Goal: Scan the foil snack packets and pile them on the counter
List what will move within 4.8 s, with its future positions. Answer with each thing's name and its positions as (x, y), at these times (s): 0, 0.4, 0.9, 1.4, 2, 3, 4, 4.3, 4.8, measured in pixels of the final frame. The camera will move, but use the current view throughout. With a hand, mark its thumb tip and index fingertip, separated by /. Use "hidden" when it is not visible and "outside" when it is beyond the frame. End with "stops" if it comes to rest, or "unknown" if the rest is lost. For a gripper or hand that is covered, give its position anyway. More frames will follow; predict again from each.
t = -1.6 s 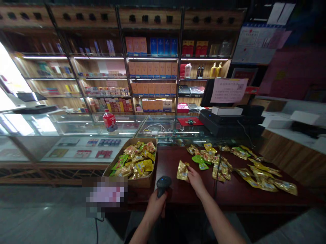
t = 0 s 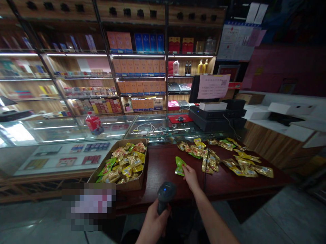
black handheld barcode scanner: (166, 195) (165, 193) (156, 185) (157, 185) (157, 185) (168, 194) (157, 180) (154, 180) (153, 181)
green foil snack packet: (179, 166) (181, 166) (139, 154) (132, 160) stops
gold foil snack packet: hidden hidden hidden (193, 150) (177, 162) (174, 173) (161, 153) hidden hidden
gold foil snack packet: (183, 146) (183, 146) (183, 146) (183, 146) (183, 146) (183, 146) (183, 146) (183, 146) (174, 145)
left hand: (172, 204)/(168, 210) (171, 202)/(168, 206) (161, 192)/(159, 195) unknown
right hand: (182, 165)/(181, 166) (183, 164)/(182, 166) (146, 148)/(147, 149) (185, 154)/(185, 150) (185, 161)/(184, 159) (180, 167)/(179, 167) (165, 149)/(165, 149) (152, 142)/(154, 139) (173, 149)/(175, 145)

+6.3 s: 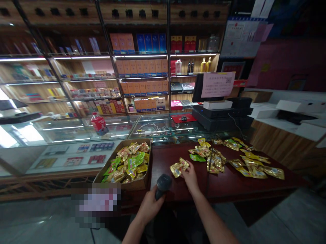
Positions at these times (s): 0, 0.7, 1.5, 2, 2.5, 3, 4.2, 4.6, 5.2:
green foil snack packet: (197, 158) (197, 158) (186, 160) (181, 168) (181, 167) (143, 146) (132, 154) stops
gold foil snack packet: hidden hidden hidden hidden hidden (193, 150) (180, 165) stops
left hand: (164, 197)/(165, 194) (162, 188)/(159, 194) (162, 189)/(159, 194) (166, 200)/(164, 200) (169, 200)/(167, 201) (164, 187)/(161, 192) (166, 192)/(163, 196) (170, 198)/(169, 198) (170, 194)/(167, 194)
right hand: (179, 167)/(184, 162) (174, 150)/(177, 144) (187, 162)/(190, 156) (184, 162)/(184, 159) (185, 161)/(185, 159) (153, 140)/(154, 138) (181, 170)/(184, 158) stops

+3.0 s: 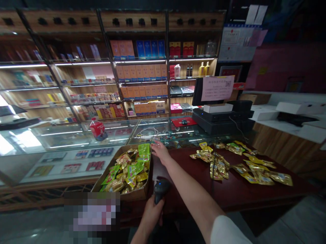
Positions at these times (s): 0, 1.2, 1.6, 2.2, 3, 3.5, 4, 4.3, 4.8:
black handheld barcode scanner: (161, 189) (162, 193) (170, 195) (168, 193) (159, 186) (159, 186) (158, 187) (159, 187) (160, 188)
green foil snack packet: (144, 152) (133, 162) stops
gold foil snack packet: (196, 156) (183, 172) (181, 172) (181, 172) (163, 157) hidden hidden hidden hidden
gold foil snack packet: hidden hidden hidden hidden hidden (203, 154) (188, 161) (180, 167) (177, 168)
gold and orange foil snack packet: hidden hidden hidden hidden hidden (208, 159) (201, 168) (199, 174) (197, 176)
left hand: (167, 196)/(164, 202) (169, 203)/(166, 207) (174, 210)/(172, 209) (173, 205)/(171, 205) (165, 194)/(163, 198) (163, 194)/(161, 199) (164, 195)/(161, 200) (164, 195)/(161, 199) (165, 198)/(162, 201)
right hand: (154, 145)/(156, 143) (184, 176)/(187, 163) (183, 178)/(186, 162) (182, 177)/(187, 162) (163, 156)/(165, 150) (178, 152)/(182, 146) (185, 170)/(187, 164) (184, 168)/(184, 162) (176, 164)/(177, 161)

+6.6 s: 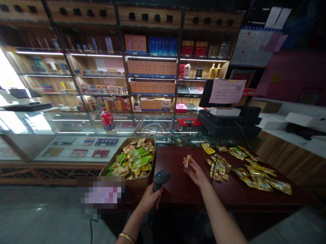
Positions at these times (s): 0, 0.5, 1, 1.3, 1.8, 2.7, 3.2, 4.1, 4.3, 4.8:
black handheld barcode scanner: (161, 179) (163, 183) (164, 184) (162, 181) (160, 178) (159, 179) (159, 178) (160, 178) (160, 178) (163, 186)
gold and orange foil snack packet: (187, 162) (186, 166) (185, 166) (184, 168) hidden hidden hidden hidden hidden hidden
left hand: (165, 188)/(162, 191) (167, 191)/(164, 195) (167, 192)/(162, 200) (165, 188)/(163, 193) (163, 186)/(161, 191) (163, 186)/(160, 192) (163, 187)/(162, 190) (164, 186)/(161, 189) (164, 186)/(162, 190) (168, 194)/(166, 196)

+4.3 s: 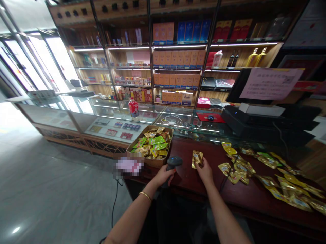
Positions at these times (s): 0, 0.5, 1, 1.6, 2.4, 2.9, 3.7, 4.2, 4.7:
black handheld barcode scanner: (174, 163) (175, 170) (175, 170) (176, 162) (176, 162) (176, 161) (174, 163) stops
gold foil snack packet: (197, 159) (197, 160) (196, 161) (187, 147) hidden hidden hidden hidden hidden
gold foil snack packet: (225, 169) (225, 169) (225, 169) (225, 169) (223, 166) (192, 160) (195, 159) (195, 159) hidden
left hand: (177, 170)/(174, 173) (180, 176)/(177, 178) (179, 179)/(176, 184) (180, 167)/(177, 171) (179, 168)/(176, 172) (179, 168)/(176, 171) (176, 169)/(174, 174) (177, 170)/(175, 172) (175, 168)/(174, 171)
right hand: (196, 162)/(200, 157) (196, 165)/(198, 160) (196, 165)/(197, 160) (187, 146)/(187, 146) (227, 170)/(224, 162) (195, 162)/(195, 161) (197, 163)/(197, 158) (194, 158)/(196, 153) (180, 133)/(182, 131)

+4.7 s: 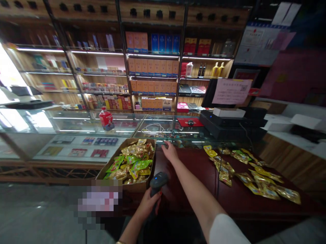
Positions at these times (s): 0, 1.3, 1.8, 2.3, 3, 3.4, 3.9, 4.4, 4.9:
gold foil snack packet: (216, 161) (184, 172) (182, 173) (183, 168) hidden hidden hidden hidden hidden
yellow foil snack packet: (210, 151) (210, 151) (210, 151) (210, 151) (205, 152) (194, 158) (180, 174) (179, 176) (165, 157)
right hand: (163, 145)/(165, 142) (186, 178)/(186, 167) (185, 179)/(184, 167) (180, 170)/(186, 159) (190, 151)/(193, 146) (187, 170)/(187, 163) (184, 176)/(185, 172) (183, 178)/(183, 177) (168, 156)/(169, 155)

